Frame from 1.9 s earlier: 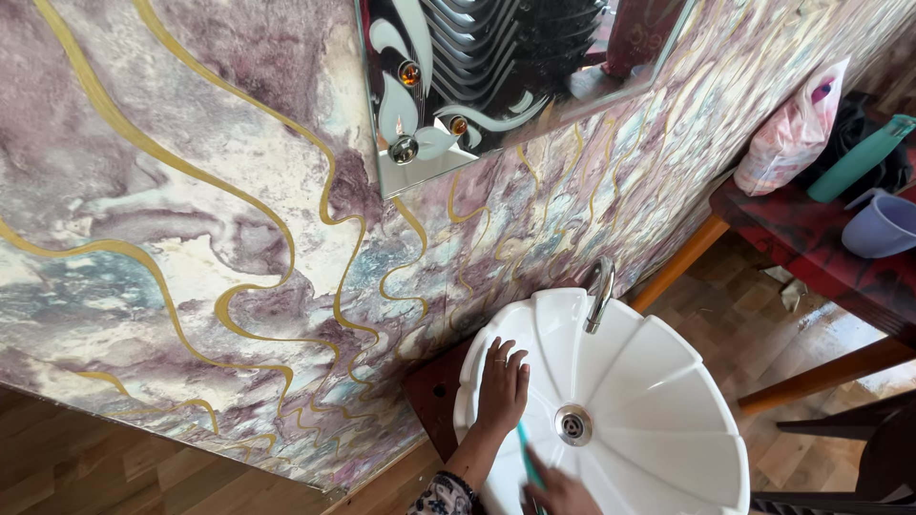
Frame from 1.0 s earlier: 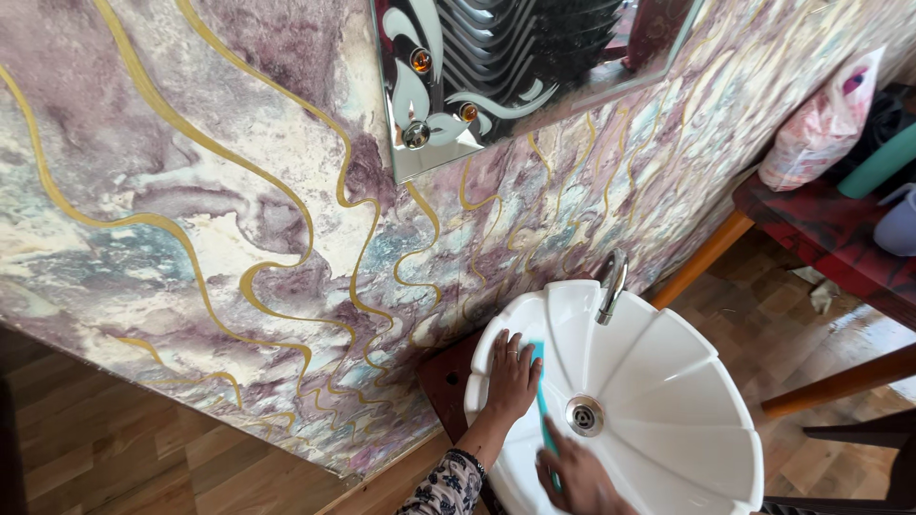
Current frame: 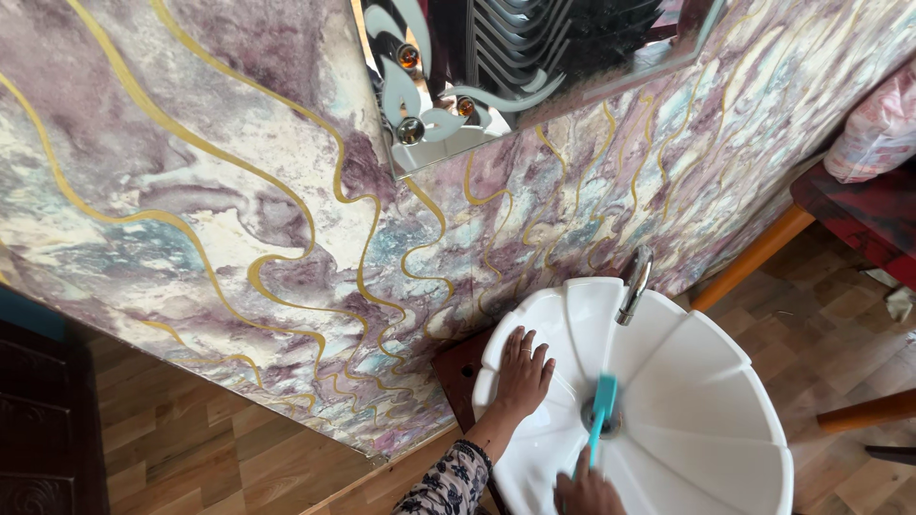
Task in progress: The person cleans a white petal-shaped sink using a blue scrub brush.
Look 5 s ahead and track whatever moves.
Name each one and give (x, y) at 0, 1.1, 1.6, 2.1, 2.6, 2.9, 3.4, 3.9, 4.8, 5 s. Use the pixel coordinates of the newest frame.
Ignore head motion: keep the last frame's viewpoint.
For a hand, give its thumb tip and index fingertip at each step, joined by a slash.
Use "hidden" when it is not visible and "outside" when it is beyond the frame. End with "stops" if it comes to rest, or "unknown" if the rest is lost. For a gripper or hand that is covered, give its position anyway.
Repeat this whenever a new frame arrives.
turquoise scrub brush: (597, 426) (630, 372) (636, 380) (639, 381) (672, 444) (666, 419) (658, 406) (651, 402) (604, 450) outside
right hand: (558, 484)/(567, 481) (589, 436)/(599, 428) (590, 435)/(601, 424) (590, 432)/(604, 430) (595, 475)/(615, 468) (591, 459)/(610, 454) (601, 467)/(614, 454) (596, 464)/(611, 451) (566, 499)/(579, 497) outside

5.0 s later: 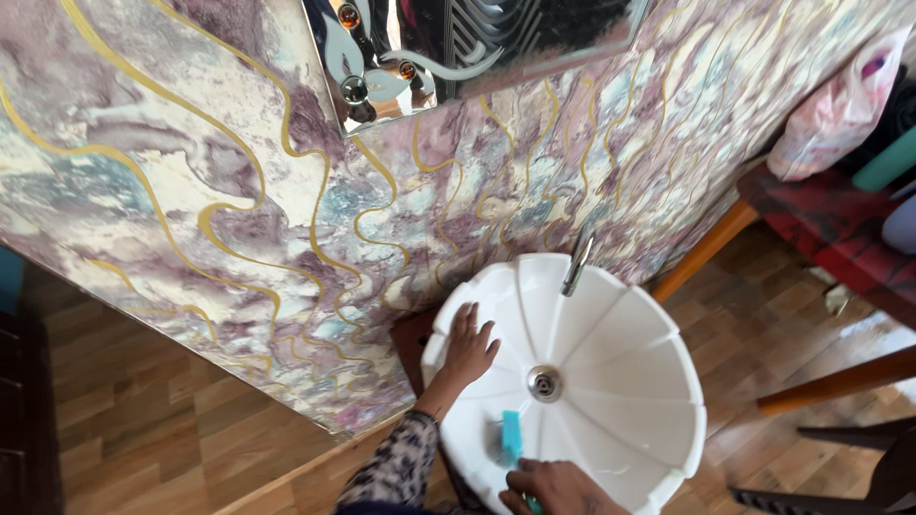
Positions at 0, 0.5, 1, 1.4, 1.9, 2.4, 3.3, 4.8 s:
turquoise scrub brush: (515, 458) (498, 449) (489, 405) (485, 413) (482, 405) (482, 409) (488, 389) (496, 394)
left hand: (498, 337)/(490, 320) (487, 363)/(477, 343) (470, 353)/(462, 340) (471, 352)/(461, 338) (475, 352)/(463, 338) (472, 353)/(464, 337) (473, 352)/(465, 336) (488, 361)/(481, 344)
right hand: (511, 491)/(527, 489) (525, 492)/(532, 490) (505, 457)/(504, 448) (504, 462)/(509, 459) (501, 454)/(500, 447) (497, 461)/(503, 458) (500, 433)/(498, 428) (467, 423)/(480, 429)

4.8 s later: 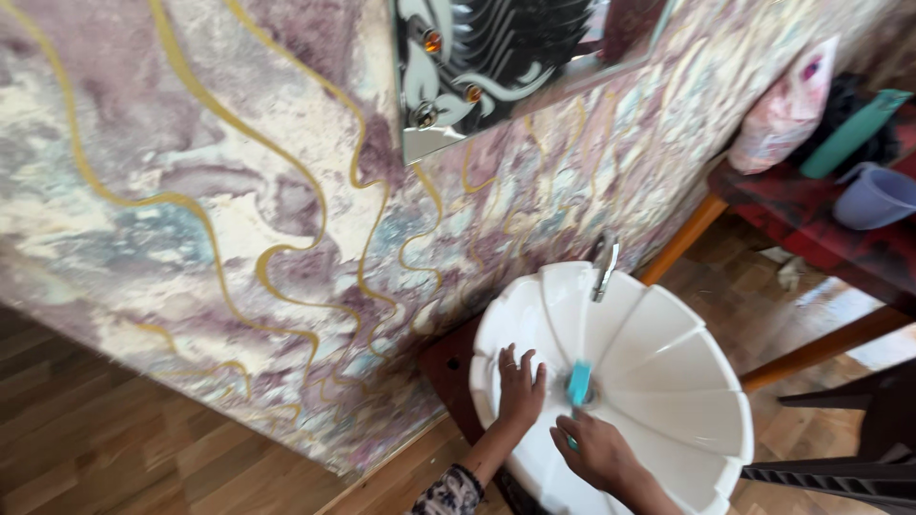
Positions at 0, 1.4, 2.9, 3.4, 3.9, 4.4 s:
turquoise scrub brush: (577, 399) (569, 419) (547, 450) (574, 427) (564, 415) (568, 404)
right hand: (552, 432)/(564, 437) (545, 451)/(559, 448) (540, 498)/(562, 501) (541, 470)/(561, 466) (541, 465)/(554, 464) (565, 448)/(568, 445)

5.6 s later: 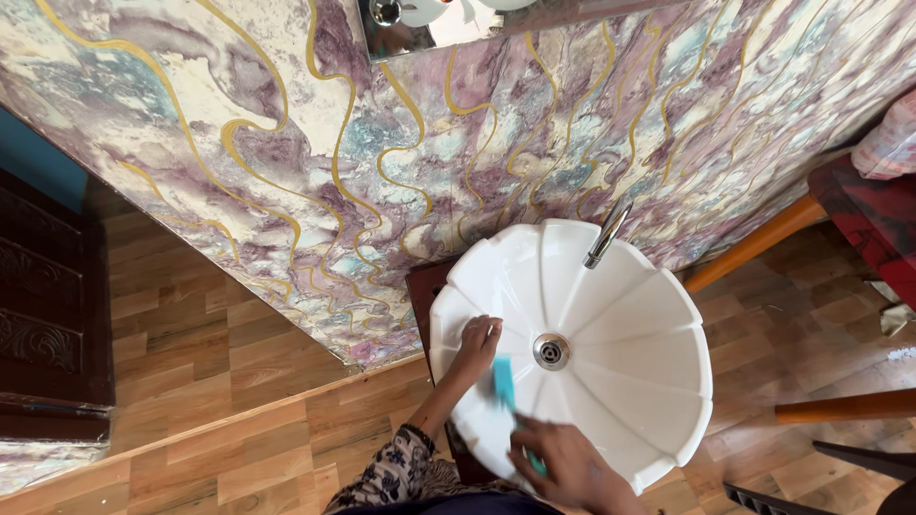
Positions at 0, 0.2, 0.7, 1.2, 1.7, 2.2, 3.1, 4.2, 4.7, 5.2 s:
turquoise scrub brush: (511, 406) (534, 339) (527, 356) (510, 381) (543, 317) (532, 313) (543, 338) (526, 359) (532, 371) (547, 336)
left hand: (499, 326)/(501, 321) (510, 338)/(512, 328) (506, 341)/(501, 325) (504, 332)/(485, 311) (522, 327)/(505, 302) (523, 329)/(509, 305) (516, 326)/(504, 305) (502, 312)/(491, 297) (506, 312)/(495, 298) (511, 322)/(498, 306)
right hand: (521, 455)/(531, 452) (528, 393)/(532, 390) (530, 423)/(532, 410) (539, 431)/(537, 427) (553, 381)/(541, 366) (533, 384)/(529, 363) (511, 387)/(516, 374) (555, 428)/(540, 401) (550, 438)/(540, 410) (545, 400)/(543, 379)

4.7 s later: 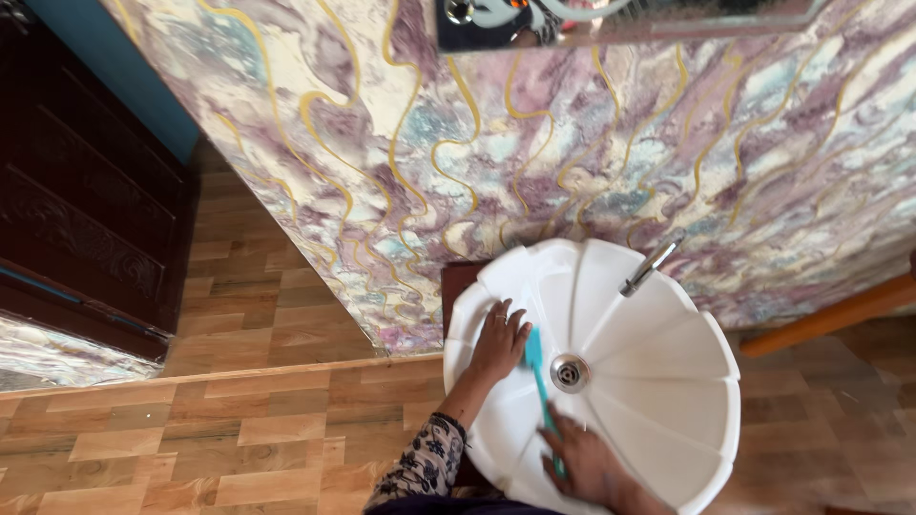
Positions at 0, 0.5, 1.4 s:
turquoise scrub brush: (541, 388) (564, 357) (566, 342)
left hand: (528, 325)/(521, 310) (531, 336)/(522, 318) (540, 355)/(527, 328)
right hand: (545, 458)/(540, 428) (548, 420)/(551, 399) (547, 418)/(549, 392)

